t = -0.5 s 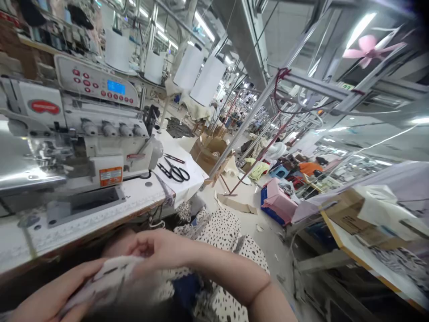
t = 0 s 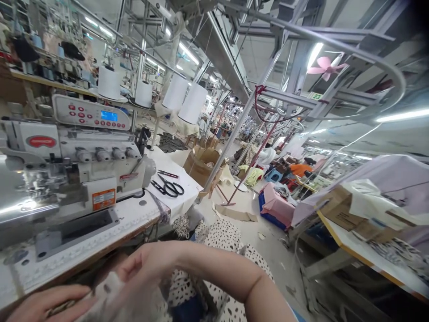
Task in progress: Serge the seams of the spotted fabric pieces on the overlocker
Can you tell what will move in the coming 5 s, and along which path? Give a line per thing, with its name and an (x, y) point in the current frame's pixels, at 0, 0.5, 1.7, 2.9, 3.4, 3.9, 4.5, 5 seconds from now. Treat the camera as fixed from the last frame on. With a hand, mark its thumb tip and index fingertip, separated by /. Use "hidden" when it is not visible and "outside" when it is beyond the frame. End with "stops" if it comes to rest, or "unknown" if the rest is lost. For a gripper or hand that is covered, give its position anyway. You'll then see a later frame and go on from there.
cream black-spotted fabric piece: (117, 300) (119, 313) outside outside outside outside outside outside
right hand: (121, 309)/(122, 295) (111, 262)/(115, 262) outside/(95, 317) (43, 289)/(35, 289) (51, 205)/(53, 208) (61, 194)/(60, 198) (18, 295)/(34, 286) (22, 286)/(30, 284)

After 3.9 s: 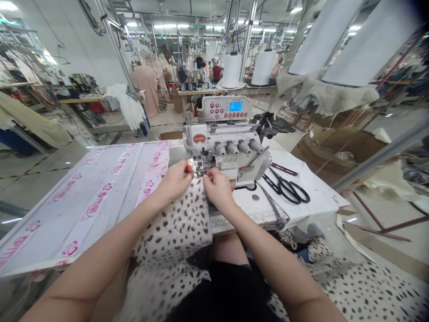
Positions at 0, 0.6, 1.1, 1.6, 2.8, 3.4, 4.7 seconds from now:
cream black-spotted fabric piece: (180, 224) (183, 223) (186, 221) (176, 208) (176, 192) (186, 189) (184, 174)
left hand: (190, 173)/(191, 173) (193, 193)/(201, 187) (194, 190)/(203, 182) (157, 196)/(154, 193) (156, 148)/(151, 148) (181, 174)/(181, 167) (192, 195)/(202, 187)
right hand: (206, 176)/(205, 179) (194, 240)/(198, 238) (195, 237)/(197, 235) (194, 252)/(198, 246) (194, 233)/(193, 236) (182, 222)/(185, 225) (187, 214)/(200, 225)

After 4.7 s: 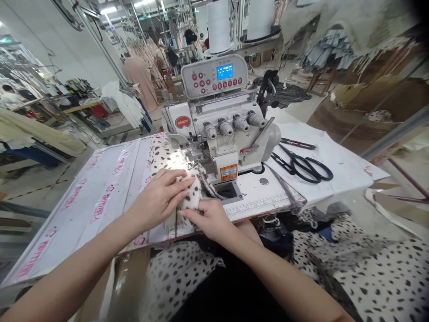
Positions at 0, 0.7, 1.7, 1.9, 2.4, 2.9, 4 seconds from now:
cream black-spotted fabric piece: (171, 168) (169, 174) (164, 177) (164, 175) (165, 166) (158, 154) (154, 200)
left hand: (183, 191)/(194, 180) (185, 213)/(191, 202) (177, 217)/(187, 215) (180, 207)/(185, 197) (164, 189)/(184, 178) (167, 174)/(177, 175) (158, 239)/(180, 212)
right hand: (180, 212)/(197, 222) (203, 214)/(189, 213) (197, 215)/(185, 208) (195, 215)/(182, 216) (201, 211)/(189, 213) (204, 181)/(192, 180) (186, 202)/(184, 200)

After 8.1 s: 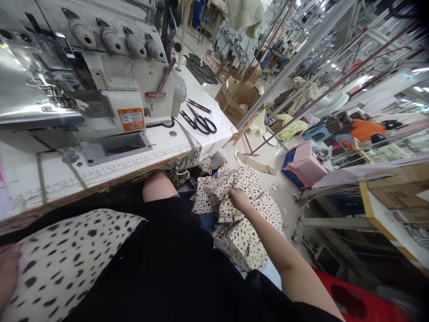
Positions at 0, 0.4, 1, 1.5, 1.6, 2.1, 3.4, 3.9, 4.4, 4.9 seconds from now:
cream black-spotted fabric piece: hidden (83, 256) outside stops
cream black-spotted fabric piece: (223, 195) (213, 195) (148, 237) (139, 233) (142, 233) (144, 232) outside hidden outside outside
right hand: (228, 197)/(228, 195) (218, 192)/(217, 193) (131, 227)/(142, 222) (124, 215)/(119, 222) (127, 214)/(119, 223) (129, 209)/(123, 217) (92, 248)/(94, 248) (94, 244)/(111, 253) (83, 235)/(86, 234) (38, 101)/(45, 108)

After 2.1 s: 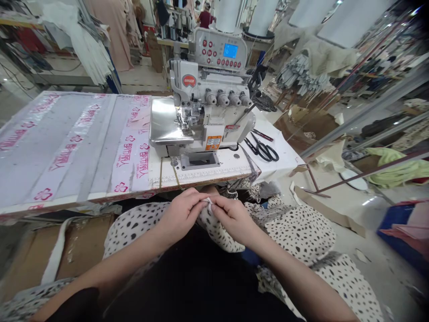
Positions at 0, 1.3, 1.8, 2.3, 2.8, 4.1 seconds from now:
cream black-spotted fabric piece: (219, 228) (153, 213) (131, 196) (148, 186) (157, 174) (164, 167)
left hand: (206, 202)/(214, 198) (80, 149)/(88, 152) (56, 150)/(62, 154) (179, 124)/(177, 131) (184, 127)/(181, 132) (179, 132)/(183, 133)
right hand: (211, 206)/(206, 211) (196, 222)/(194, 223) (200, 220)/(208, 231) (173, 214)/(177, 214) (186, 131)/(185, 134) (181, 173)/(188, 179)

